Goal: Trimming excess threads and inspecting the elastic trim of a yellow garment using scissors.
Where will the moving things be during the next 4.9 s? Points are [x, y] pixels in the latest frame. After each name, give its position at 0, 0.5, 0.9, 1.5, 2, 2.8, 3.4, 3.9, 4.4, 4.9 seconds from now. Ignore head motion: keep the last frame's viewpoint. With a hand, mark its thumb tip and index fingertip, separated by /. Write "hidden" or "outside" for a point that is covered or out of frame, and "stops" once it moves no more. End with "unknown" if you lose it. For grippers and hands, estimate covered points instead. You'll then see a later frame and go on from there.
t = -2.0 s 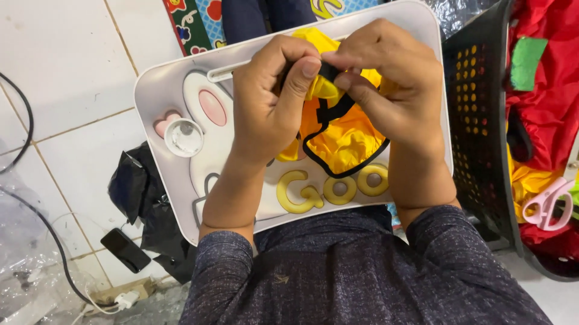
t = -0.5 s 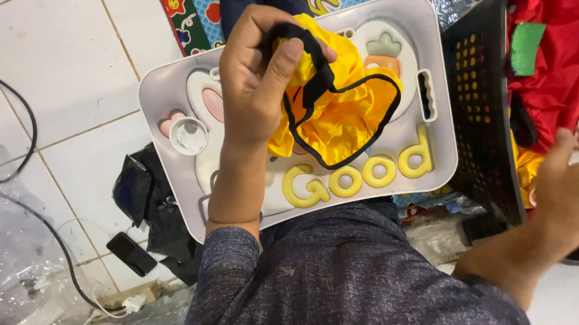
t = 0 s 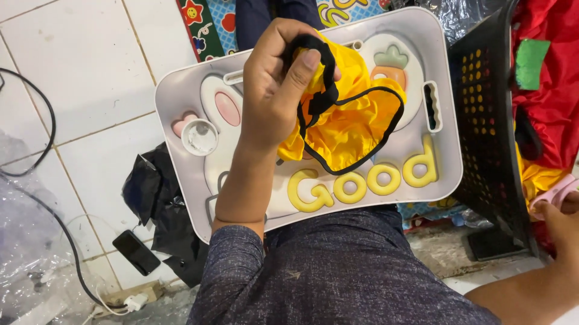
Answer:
yellow garment with black elastic trim: [342, 108] [340, 110] [336, 116] [335, 123] [338, 125] [338, 119] stops
pink-handled scissors: [563, 191] [566, 188] [569, 185] [382, 97] [385, 94] [386, 95] [389, 103] [391, 102] [412, 102] [391, 105]
left hand: [317, 57]/[319, 43] [320, 58]/[322, 40] [314, 57]/[318, 45] [324, 64]/[334, 46] [329, 71]/[334, 54] [331, 71]/[333, 56] [334, 76]/[341, 60] [338, 80]/[342, 65] stops
right hand: [544, 205]/[560, 197] [562, 206]/[563, 195] [559, 191]/[572, 163] [365, 141]/[398, 114] [371, 129]/[401, 112] [381, 123]/[405, 118] [373, 140]/[402, 125] [379, 139]/[407, 120] [379, 152]/[418, 125] [378, 138]/[408, 122]

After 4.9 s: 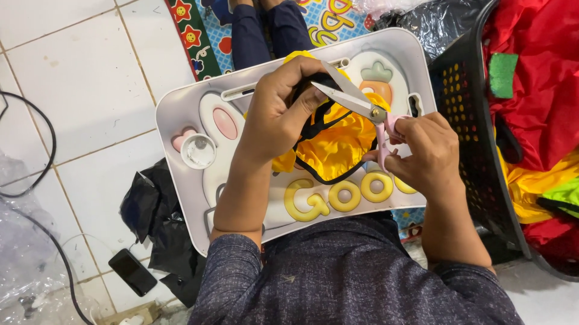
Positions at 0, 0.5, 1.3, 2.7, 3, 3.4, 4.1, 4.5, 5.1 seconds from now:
yellow garment with black elastic trim: [330, 129] [331, 130] [332, 129] [337, 122] [335, 124] [333, 124] [330, 122] [331, 116] [332, 118]
pink-handled scissors: [375, 114] [378, 114] [378, 113] outside [543, 168] [529, 171] stops
left hand: [326, 95]/[331, 80] [327, 95]/[331, 81] [330, 95]/[333, 81] [317, 92]/[321, 80] [319, 92]/[324, 80] [320, 89]/[326, 79] [329, 96]/[323, 85] [304, 75]/[308, 76] [324, 87]/[316, 77]
right hand: [367, 146]/[393, 130] [368, 147]/[395, 131] [368, 142]/[395, 131] [565, 197]/outside [530, 214]/[543, 203] [558, 179]/[573, 173] [327, 91]/[333, 83] [349, 76]/[347, 69] [339, 80]/[335, 77]

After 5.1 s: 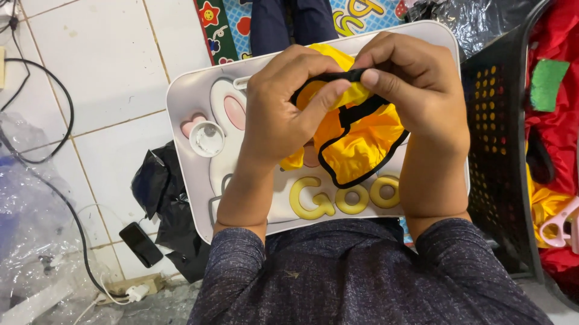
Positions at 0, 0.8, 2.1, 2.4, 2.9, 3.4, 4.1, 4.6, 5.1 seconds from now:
yellow garment with black elastic trim: [353, 120] [354, 116] [356, 112] [353, 111] [353, 110] [349, 92] [354, 109] [352, 117] [353, 101]
left hand: [348, 87]/[340, 74] [341, 83]/[342, 73] [348, 95]/[340, 87] [343, 95]/[334, 95] [339, 87]/[331, 97] [302, 79]/[292, 103] [287, 72]/[297, 80] [326, 91]/[324, 85] [302, 71]/[299, 85]
right hand: [366, 77]/[362, 73] [351, 83]/[365, 73] [384, 67]/[417, 68] [376, 75]/[366, 79] [360, 75]/[375, 79] [409, 56]/[424, 90] [413, 55]/[421, 37] [350, 98]/[365, 66] [406, 53]/[415, 83]

